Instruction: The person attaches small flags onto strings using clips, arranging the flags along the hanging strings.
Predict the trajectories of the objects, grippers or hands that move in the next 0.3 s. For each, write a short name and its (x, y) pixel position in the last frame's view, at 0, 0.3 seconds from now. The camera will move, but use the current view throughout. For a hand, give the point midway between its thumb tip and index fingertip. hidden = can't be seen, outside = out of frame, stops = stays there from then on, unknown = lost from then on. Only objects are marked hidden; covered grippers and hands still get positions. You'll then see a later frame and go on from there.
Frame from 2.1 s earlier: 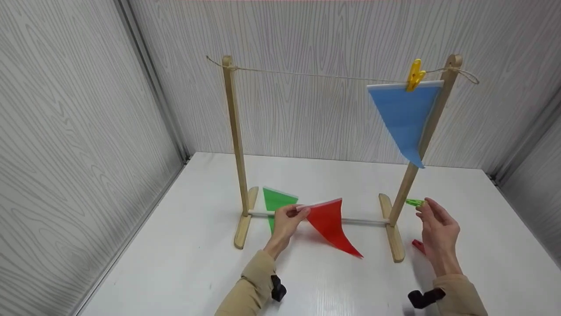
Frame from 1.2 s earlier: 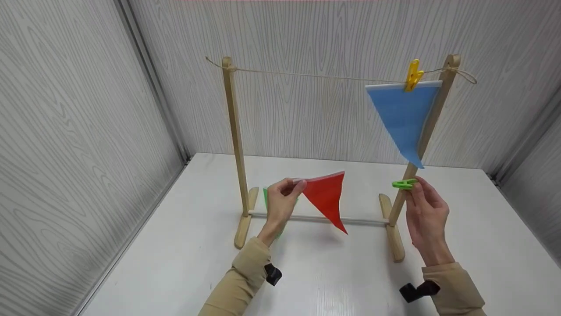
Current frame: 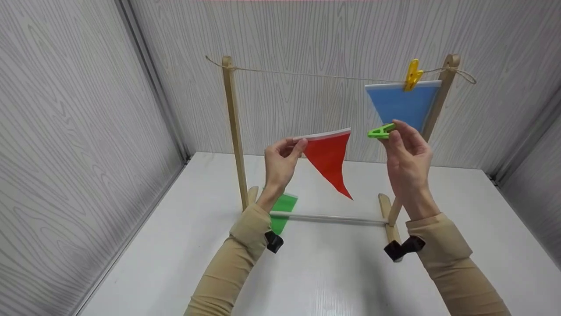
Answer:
green clothespin: (381, 132) (375, 112)
left hand: (303, 138) (301, 126)
right hand: (387, 124) (380, 107)

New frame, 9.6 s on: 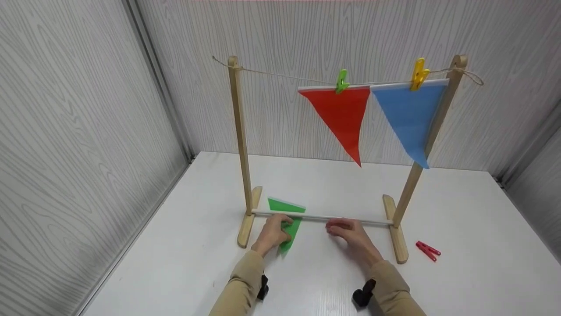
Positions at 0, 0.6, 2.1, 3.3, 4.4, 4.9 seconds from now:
green triangular flag: (288, 219) (296, 227) (306, 239) (327, 237) stops
left hand: (288, 226) (296, 231) (305, 229) (301, 209) (302, 223) (301, 224)
right hand: (325, 221) (325, 222) (319, 225) (328, 207) (361, 207) (416, 226)

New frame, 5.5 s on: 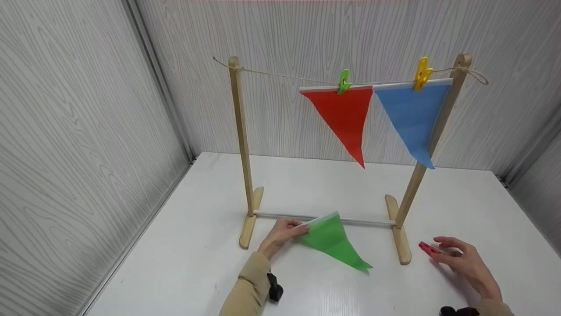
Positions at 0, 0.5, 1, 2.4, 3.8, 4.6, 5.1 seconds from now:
green triangular flag: (331, 239) (332, 238) (332, 239) (330, 237) (303, 184) (288, 161) (283, 145)
red clothespin: (430, 250) (430, 250) (429, 248) (417, 212) (408, 186) (374, 150) (352, 115)
left hand: (303, 225) (304, 225) (304, 225) (302, 219) (270, 169) (251, 141) (243, 125)
right hand: (428, 242) (429, 249) (428, 244) (421, 206) (416, 181) (384, 143) (362, 109)

